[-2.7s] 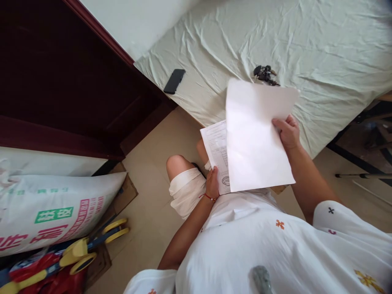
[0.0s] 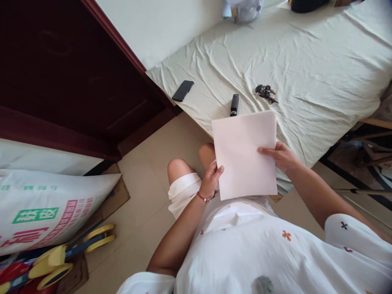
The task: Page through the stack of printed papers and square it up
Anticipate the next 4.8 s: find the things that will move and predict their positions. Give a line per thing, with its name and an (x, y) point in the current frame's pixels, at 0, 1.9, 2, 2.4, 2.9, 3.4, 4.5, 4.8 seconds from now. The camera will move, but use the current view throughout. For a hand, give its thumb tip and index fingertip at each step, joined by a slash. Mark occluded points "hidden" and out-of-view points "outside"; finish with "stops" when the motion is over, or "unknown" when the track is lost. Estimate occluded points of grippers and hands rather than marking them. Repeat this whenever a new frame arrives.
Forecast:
stack of white printed papers: (246, 155) (241, 156) (242, 156) (248, 157) (244, 157) (249, 151) (252, 144) (252, 144)
left hand: (225, 166)/(227, 163) (219, 141)/(222, 140) unknown
right hand: (257, 150)/(258, 149) (257, 151)/(256, 158) (257, 149)/(255, 152) (258, 141)/(258, 142) (253, 138)/(253, 141) (259, 126)/(259, 134) (263, 121)/(265, 124) (264, 122)/(264, 124)

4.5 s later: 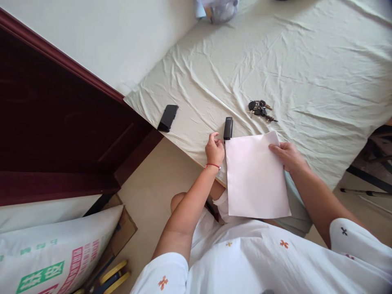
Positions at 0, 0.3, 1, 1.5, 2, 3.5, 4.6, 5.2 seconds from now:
stack of white printed papers: (256, 176) (256, 175) (259, 184) (242, 166) (240, 158) (237, 159) (244, 158) (244, 158)
left hand: (219, 142)/(221, 134) (217, 145)/(226, 133) (218, 147)/(219, 141) (213, 164)/(222, 165) (217, 162)/(218, 168) (214, 162)/(220, 163) (217, 162)/(219, 162) (212, 162)/(218, 165)
right hand: (264, 147)/(267, 150) (266, 147)/(266, 150) (272, 155)/(272, 159) (253, 136)/(253, 141) (251, 143)/(254, 140) (276, 126)/(274, 127) unknown

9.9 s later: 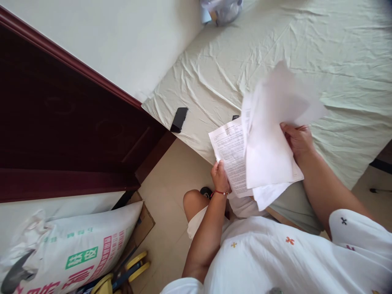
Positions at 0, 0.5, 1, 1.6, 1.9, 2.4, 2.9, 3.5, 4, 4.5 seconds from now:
right hand: (279, 125)/(283, 123) (269, 130)/(271, 131) (265, 134)/(265, 133) (268, 131)/(270, 129) unknown

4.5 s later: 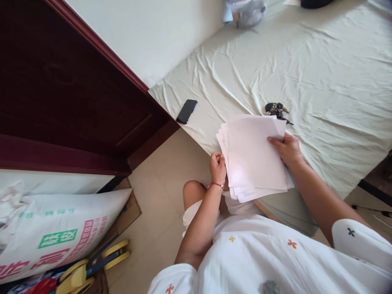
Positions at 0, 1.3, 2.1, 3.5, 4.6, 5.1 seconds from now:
stack of white printed papers: (254, 157) (273, 157) (259, 154) (252, 158) (257, 156) (252, 158)
right hand: (268, 139)/(269, 137) (309, 143)/(310, 142) (273, 140)/(274, 141) unknown

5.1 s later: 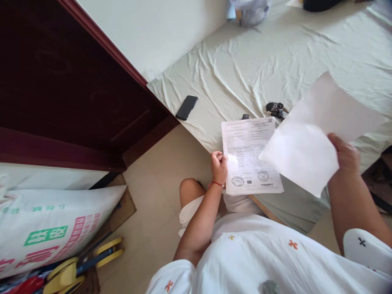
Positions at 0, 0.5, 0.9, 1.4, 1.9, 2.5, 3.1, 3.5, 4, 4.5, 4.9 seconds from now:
stack of white printed papers: (251, 157) (258, 156) (252, 156) (251, 156) (251, 156) (261, 166) (261, 170) (260, 176) (262, 179) (263, 180) (262, 175)
left hand: (224, 156)/(221, 155) (225, 156)/(221, 155) (225, 154)/(221, 155) (225, 155)/(220, 154) (226, 154)/(220, 153) (236, 162)/(235, 164) (235, 159)/(237, 157) (239, 154)/(241, 153) (245, 157)/(243, 156) (247, 155)/(242, 163) (246, 168)/(246, 169)
right hand: (326, 134)/(331, 131) (274, 141)/(277, 145) (263, 142)/(265, 145) (265, 142)/(267, 139) (265, 139)/(271, 132) (274, 152)/(274, 151) (278, 154)/(274, 153) (276, 143)/(280, 133) (246, 148)/(240, 142) (241, 151)/(232, 146) (241, 135)/(240, 142)

